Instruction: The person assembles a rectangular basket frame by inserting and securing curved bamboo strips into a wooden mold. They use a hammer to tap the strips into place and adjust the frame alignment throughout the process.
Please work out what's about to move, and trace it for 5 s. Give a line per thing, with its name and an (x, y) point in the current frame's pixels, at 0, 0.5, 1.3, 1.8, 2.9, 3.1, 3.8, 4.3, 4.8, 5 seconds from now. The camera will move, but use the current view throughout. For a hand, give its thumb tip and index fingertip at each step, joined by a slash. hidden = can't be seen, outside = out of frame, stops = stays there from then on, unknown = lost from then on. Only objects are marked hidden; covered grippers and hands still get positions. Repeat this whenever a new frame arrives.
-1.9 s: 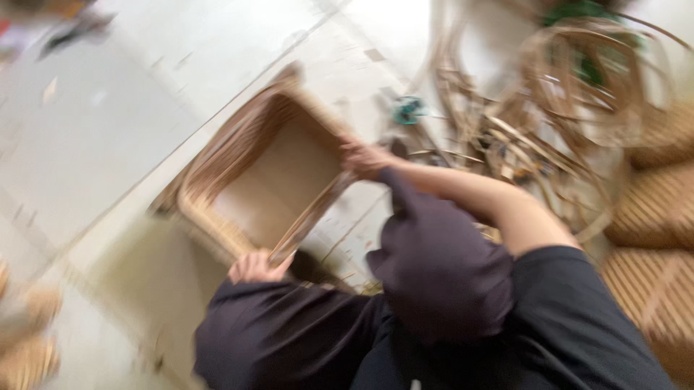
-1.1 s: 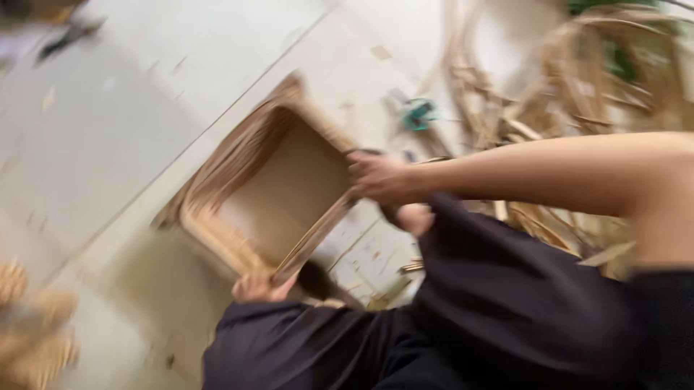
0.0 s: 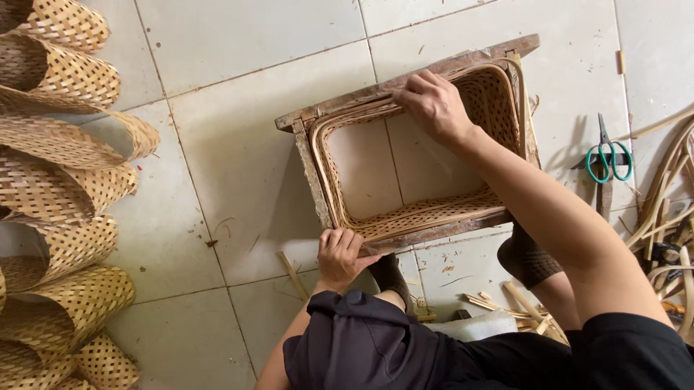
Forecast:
wooden mold with woven basket: (414, 152) (411, 147) (391, 145) (387, 147) (387, 149) (393, 150) (394, 150) (399, 147) (403, 149) (406, 144)
left hand: (381, 257)/(360, 242) (317, 163)/(299, 162) (383, 114)/(393, 79) (387, 105)/(398, 87) (395, 111)/(391, 113) (398, 108)/(393, 110) (402, 109)/(399, 86) (424, 102)/(391, 71) (428, 97)/(394, 75) (430, 97)/(403, 64)
right hand: (397, 97)/(394, 95) (397, 111)/(398, 108) (459, 86)/(463, 66) (516, 129)/(515, 120) (504, 130)/(508, 130) (531, 145)/(541, 141) (495, 217)/(489, 196) (394, 234)/(397, 224) (392, 229)/(391, 220) (408, 220)/(414, 215)

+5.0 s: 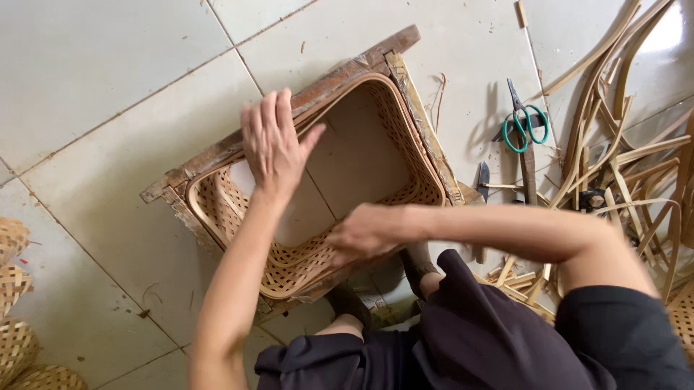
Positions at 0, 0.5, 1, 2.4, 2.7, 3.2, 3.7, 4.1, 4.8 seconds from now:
wooden mold with woven basket: (314, 182) (310, 178) (318, 178) (310, 171) stops
knife with dark blade: (481, 200) (481, 200) (481, 200) (476, 166) (476, 167) (484, 163) (487, 210) (479, 215) (472, 211)
left hand: (328, 123)/(284, 90) (371, 236)/(367, 229) (371, 236)/(368, 222) (403, 101)/(370, 113) (404, 101)/(373, 114) (396, 110)/(369, 117) (414, 141)/(379, 104) (416, 147)/(384, 106) (164, 183)/(156, 170)
right hand: (336, 265)/(345, 249) (433, 195)/(440, 184) (436, 185)/(427, 182) (432, 142)/(439, 140) (423, 139)/(432, 141) (426, 136)/(435, 145) (452, 175)/(463, 180) (446, 184)/(456, 185) (474, 186)/(477, 197)

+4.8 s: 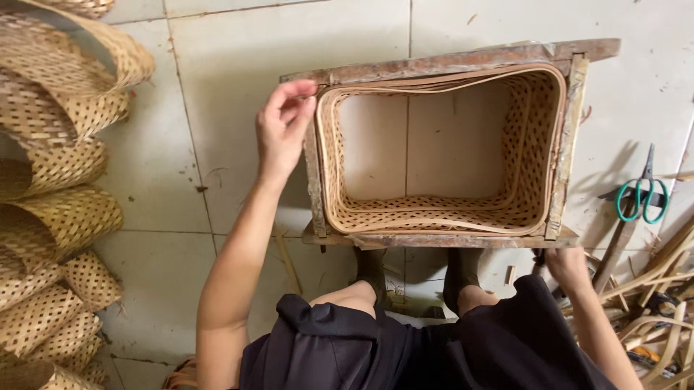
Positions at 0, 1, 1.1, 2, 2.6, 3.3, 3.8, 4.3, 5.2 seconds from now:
wooden mold with woven basket: (439, 149) (427, 141) (420, 147) (437, 152) (434, 155) (430, 143) (424, 144) (422, 147) (399, 67)
hammer with wooden handle: (618, 238) (645, 246) (652, 259) (398, 131) (480, 125) (582, 223) (581, 228) (603, 235) (603, 235)
left hand: (313, 101)/(312, 86) (324, 110)/(306, 97) (322, 114)/(304, 97) (331, 128)/(317, 109) (320, 136)/(295, 113) (446, 244)/(464, 208) (444, 241)/(466, 208) (447, 244)/(455, 214) (392, 203)/(432, 141)
right hand: (552, 243)/(549, 255) (628, 231)/(655, 230) (640, 239)/(667, 239) (377, 122)/(376, 95) (496, 123)/(476, 112) (570, 238)/(591, 219) (566, 226)/(590, 214) (497, 123)/(493, 110) (693, 171)/(692, 166)

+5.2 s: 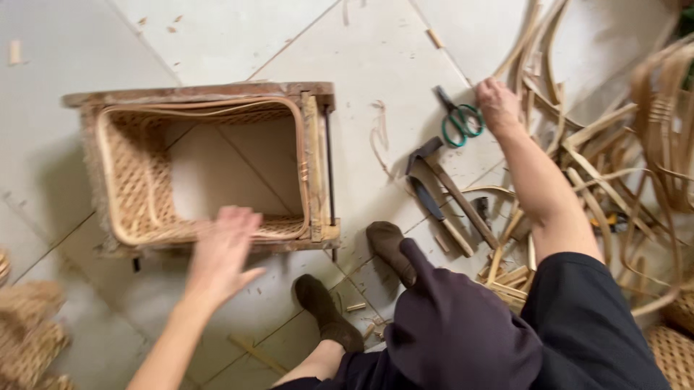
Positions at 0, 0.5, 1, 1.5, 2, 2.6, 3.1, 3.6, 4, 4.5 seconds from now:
wooden mold with woven basket: (206, 173) (245, 178) (283, 245) (258, 245) (258, 245) (258, 245) (258, 245) (258, 245) (283, 236) (284, 225)
bamboo strip: (510, 60) (474, 89) (311, 249) (281, 242) (276, 220) (281, 196) (281, 198) (291, 203) (280, 184) (280, 184)
left hand: (263, 274)/(255, 212) (339, 249)/(317, 244) (376, 281)/(340, 256) (334, 245)/(336, 238) (326, 237)/(330, 231) (329, 225)/(323, 215) (328, 222)/(327, 220) (334, 210)/(336, 208) (361, 275)/(359, 263) (360, 272)/(357, 265)
right hand: (484, 97)/(481, 94) (493, 57)/(499, 57) (152, 229)/(147, 212) (151, 226)/(175, 207) (181, 188)/(187, 172) (228, 181)/(222, 169) (235, 180)/(227, 170) (264, 179)/(243, 165) (561, 108)/(564, 106) (518, 146)/(535, 139)

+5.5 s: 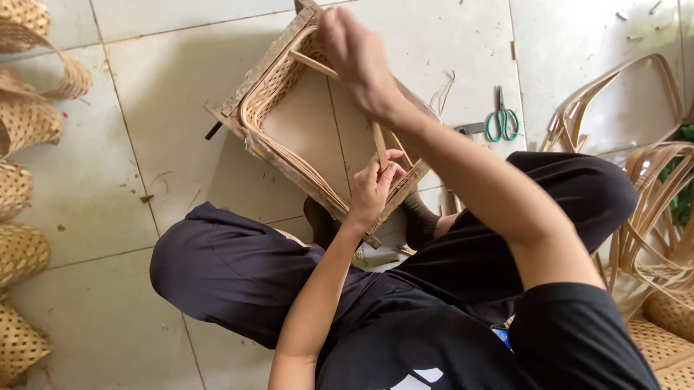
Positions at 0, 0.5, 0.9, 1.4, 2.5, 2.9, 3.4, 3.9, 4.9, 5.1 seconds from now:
wooden mold with woven basket: (327, 125) (327, 125) (327, 125) (327, 125) (347, 122) (343, 93) (356, 90) (337, 99) (336, 111) (338, 112)
hammer with wooden handle: (468, 131) (468, 131) (468, 131) (468, 131) (468, 131) (468, 131) (468, 131) (468, 131) (469, 193) (489, 185)
bamboo strip: (374, 121) (354, 115) (334, 118) (332, 127) (355, 99) stops
left hand: (397, 165)/(401, 152) (385, 155)/(386, 148) (368, 149)/(377, 152) (361, 150)/(366, 152) (268, 32)/(267, 29) (255, 153)/(268, 128) (325, 180)/(321, 156) (370, 181)/(362, 149) (370, 190)/(365, 160) (374, 188)/(366, 161)
right hand: (327, 20)/(320, 43) (289, 52)/(304, 55) (301, 84)/(293, 64) (299, 106)/(291, 89) (360, 233)/(353, 205) (397, 178)/(383, 161) (396, 157)/(392, 143) (486, 144)/(500, 141) (455, 185)/(459, 178) (463, 175)/(466, 174)

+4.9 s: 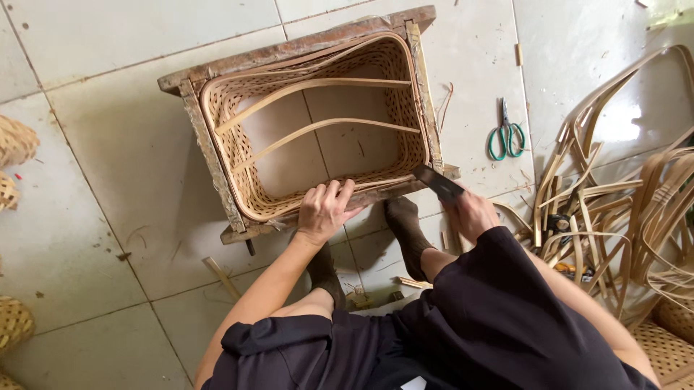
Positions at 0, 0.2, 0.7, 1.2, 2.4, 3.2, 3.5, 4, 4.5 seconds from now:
wooden mold with woven basket: (314, 128) (316, 129) (340, 119) (348, 119) (310, 124) (315, 142) stops
hammer with wooden handle: (464, 208) (485, 198) (352, 183) (322, 181) (463, 162) stops
short bamboo strip: hidden hidden hidden hidden hidden (549, 145) (517, 124) (495, 47) (395, 117)
left hand: (357, 211)/(349, 181) (361, 209)/(349, 184) (367, 202)/(359, 188) (369, 201)/(362, 184) (375, 208)/(368, 184) (382, 213)/(373, 189) (380, 214)/(371, 189) (378, 217)/(369, 194) (380, 218)/(366, 198)
right hand: (449, 199)/(453, 190) (457, 187)/(461, 185) (325, 196)/(298, 175) (282, 199)/(259, 182) (537, 142)/(541, 138) (550, 149)/(557, 144) (515, 121)/(521, 113) (490, 33)/(487, 25) (375, 41)/(366, 54)

